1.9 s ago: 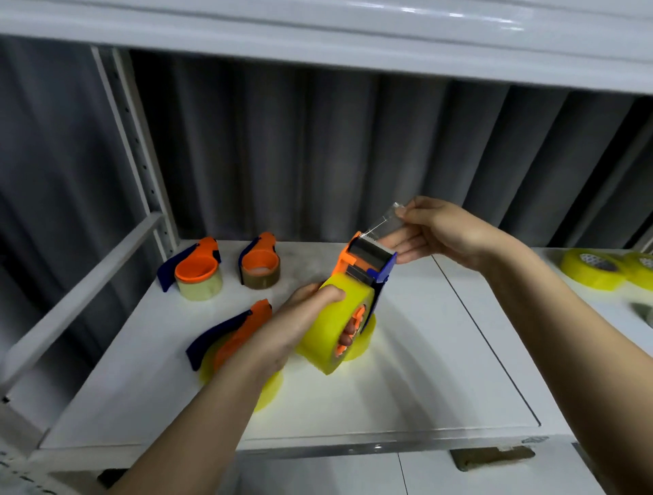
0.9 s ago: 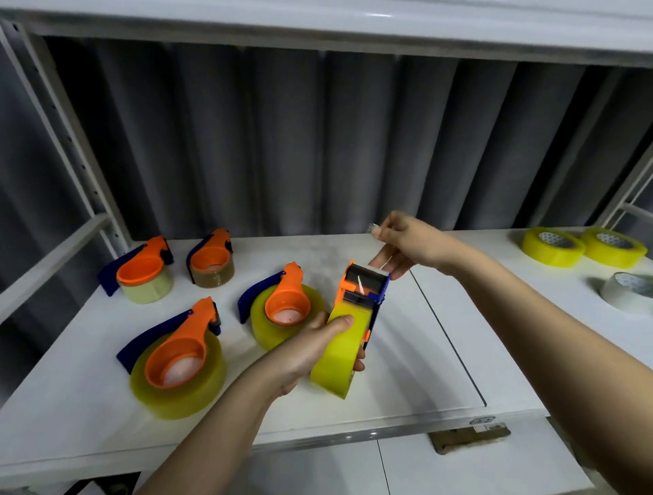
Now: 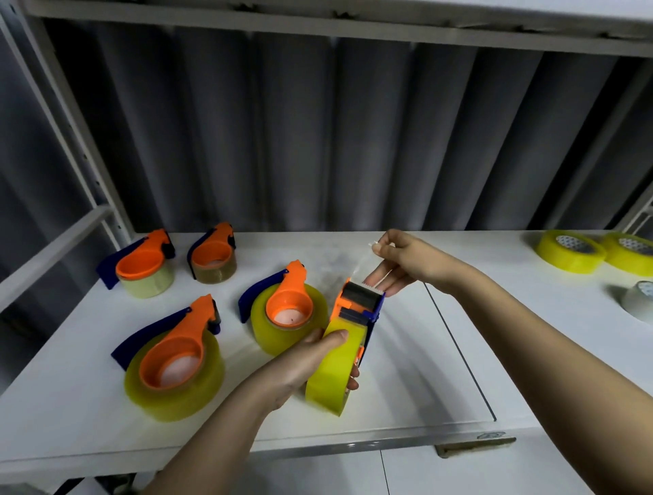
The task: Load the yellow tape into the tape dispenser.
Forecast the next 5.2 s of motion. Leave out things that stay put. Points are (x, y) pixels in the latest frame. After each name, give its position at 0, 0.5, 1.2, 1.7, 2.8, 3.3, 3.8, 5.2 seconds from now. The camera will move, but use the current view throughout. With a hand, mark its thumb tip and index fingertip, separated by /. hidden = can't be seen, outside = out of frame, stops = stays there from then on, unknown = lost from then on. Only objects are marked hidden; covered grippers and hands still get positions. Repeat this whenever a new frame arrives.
left hand: (349, 327)/(355, 327) (374, 249)/(374, 261) (368, 253)/(365, 259) (369, 250)/(365, 256) (365, 249)/(365, 257) (365, 233)/(367, 256) (363, 255)/(363, 262) (358, 278)/(356, 282)
right hand: (370, 242)/(379, 251) (374, 245)/(380, 254) (376, 233)/(380, 242) (371, 244)/(372, 249) (363, 245)/(376, 247) (367, 244)/(366, 254) (368, 243)/(367, 264) (363, 275)/(359, 281)

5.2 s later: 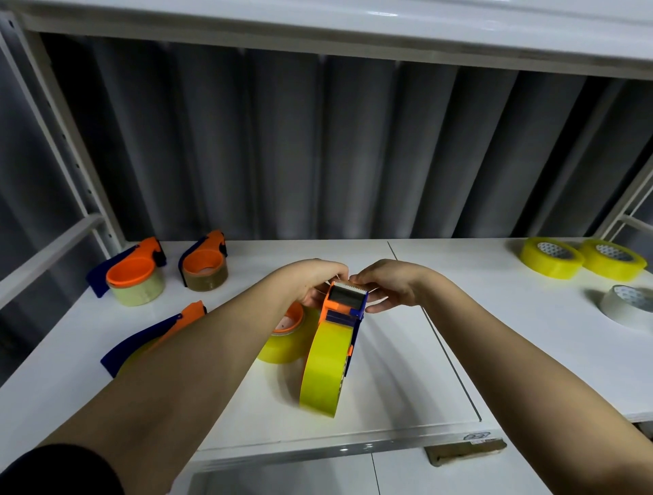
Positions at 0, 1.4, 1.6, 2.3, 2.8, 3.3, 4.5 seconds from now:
orange and blue dispenser with yellow tape: (333, 349) (330, 347) (329, 339) (335, 315) (336, 321) (338, 320) outside
left hand: (346, 283)/(344, 288) (331, 340)/(340, 342) (323, 311)/(329, 319) (320, 275)/(324, 286) (323, 280)/(323, 286) (338, 279)/(338, 290) (151, 286)/(145, 274)
right hand: (351, 280)/(348, 286) (352, 282)/(335, 289) (375, 270)/(341, 279) (364, 255)/(338, 261) (361, 262)/(353, 265) (381, 253)/(347, 263) (125, 238)/(159, 238)

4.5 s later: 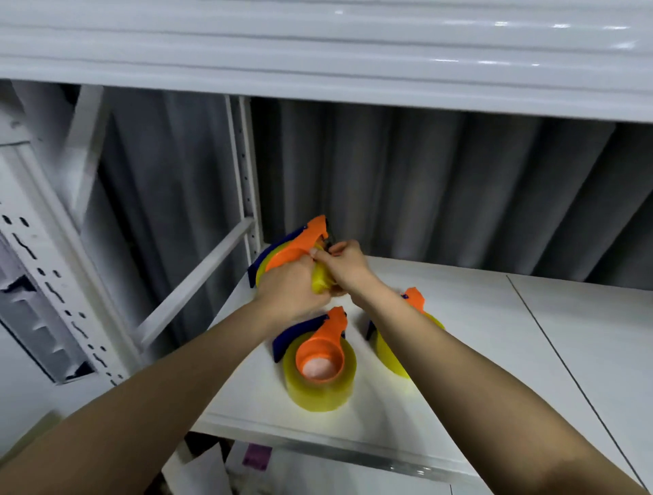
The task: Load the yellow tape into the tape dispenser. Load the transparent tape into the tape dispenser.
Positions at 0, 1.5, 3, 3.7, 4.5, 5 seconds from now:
orange and blue dispenser with yellow tape: (291, 257) (207, 311) (236, 307) stops
orange and blue tape dispenser: (278, 267) (278, 267) (278, 248) (347, 232) (361, 226) (342, 263)
pale transparent tape roll: (282, 287) (282, 287) (299, 264) (345, 259) (363, 261) (364, 258)
left hand: (327, 289)/(320, 278) (256, 357)/(251, 338) (296, 261)/(291, 246) (331, 232)/(354, 243) (344, 237)/(365, 241) (346, 237)/(358, 245)
right hand: (309, 246)/(329, 249) (248, 309)/(264, 323) (304, 267)/(317, 248) (333, 273)/(361, 234) (364, 250)/(381, 229) (359, 255)/(384, 226)

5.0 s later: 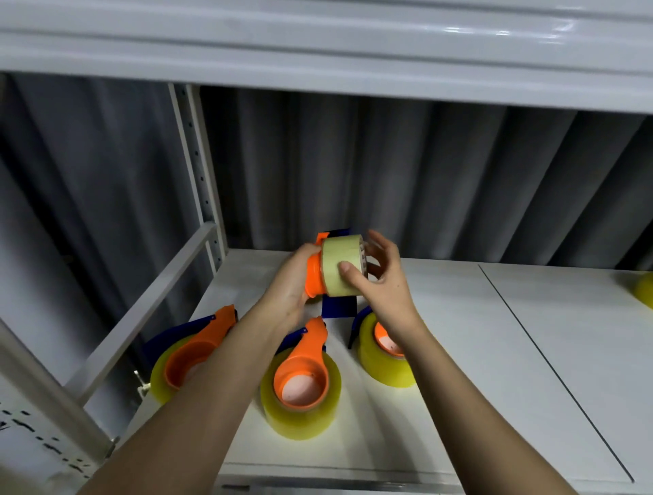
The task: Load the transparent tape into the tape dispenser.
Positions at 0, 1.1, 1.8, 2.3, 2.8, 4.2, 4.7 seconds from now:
orange and blue tape dispenser: (320, 274) (275, 269) (271, 299) (269, 299) (274, 301) (274, 301) hidden
pale transparent tape roll: (344, 265) (349, 259) (333, 273) (332, 278) (360, 266) (616, 318) outside
left hand: (322, 244)/(337, 252) (275, 235)/(283, 242) (271, 282)/(267, 286) (264, 286)/(262, 290) (318, 248)/(306, 234) (562, 302)/(542, 274) (641, 309)/(616, 284)
right hand: (339, 265)/(364, 230) (342, 247)/(358, 228) (325, 262)/(340, 245) (323, 268)/(338, 249) (347, 266)/(362, 234) (604, 307)/(609, 275) outside

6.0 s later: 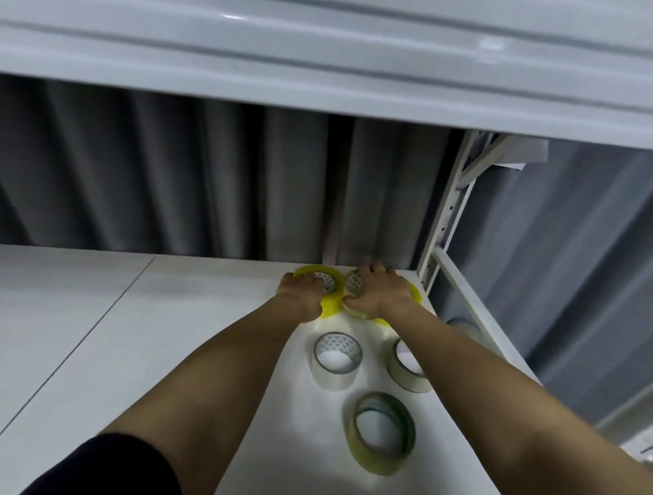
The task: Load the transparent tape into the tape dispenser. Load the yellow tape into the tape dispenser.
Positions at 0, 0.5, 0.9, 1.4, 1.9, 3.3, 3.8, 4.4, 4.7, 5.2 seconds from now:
pale transparent tape roll: (356, 293) (361, 294) (355, 290) (327, 308) (327, 309) (333, 308) stops
yellow tape roll: (320, 287) (315, 286) (301, 280) (286, 281) (288, 283) (249, 310) (164, 302) (112, 283) (77, 269) (14, 269)
left hand: (320, 301)/(317, 276) (331, 303)/(328, 286) (323, 288)/(308, 271) (291, 279)/(288, 278) (290, 280)/(287, 277) (220, 314)/(238, 309) (39, 296)/(57, 291) outside outside outside
right hand: (343, 296)/(360, 260) (348, 296)/(366, 262) (341, 292)/(358, 263) (313, 313)/(329, 282) (311, 306)/(330, 277) (227, 315)/(223, 315) (77, 297)/(73, 297) (9, 267)/(17, 267) outside outside

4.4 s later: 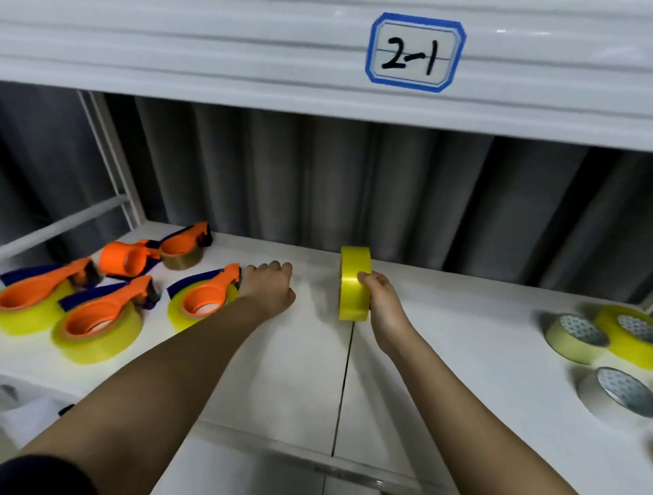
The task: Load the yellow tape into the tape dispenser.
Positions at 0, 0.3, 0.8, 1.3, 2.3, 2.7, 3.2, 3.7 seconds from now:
orange and blue tape dispenser: (127, 258) (127, 258) (127, 258) (145, 248) (109, 228) (85, 235) (115, 217) (119, 226)
yellow tape roll: (354, 283) (302, 264) (225, 251) (184, 242) (137, 235) (119, 235) (123, 234) (131, 242)
left hand: (288, 284)/(286, 268) (241, 261)/(241, 246) (168, 248)/(173, 241) (127, 243)/(125, 231) (84, 207)/(96, 208) (54, 210)/(48, 208) (69, 220)/(96, 211) (79, 226)/(100, 212)
right hand: (362, 271)/(359, 271) (309, 256)/(308, 256) (233, 243)/(235, 243) (184, 224)/(194, 233) (145, 224)/(147, 226) (133, 226)/(127, 232) (146, 229)/(131, 233) (145, 226)/(150, 230)

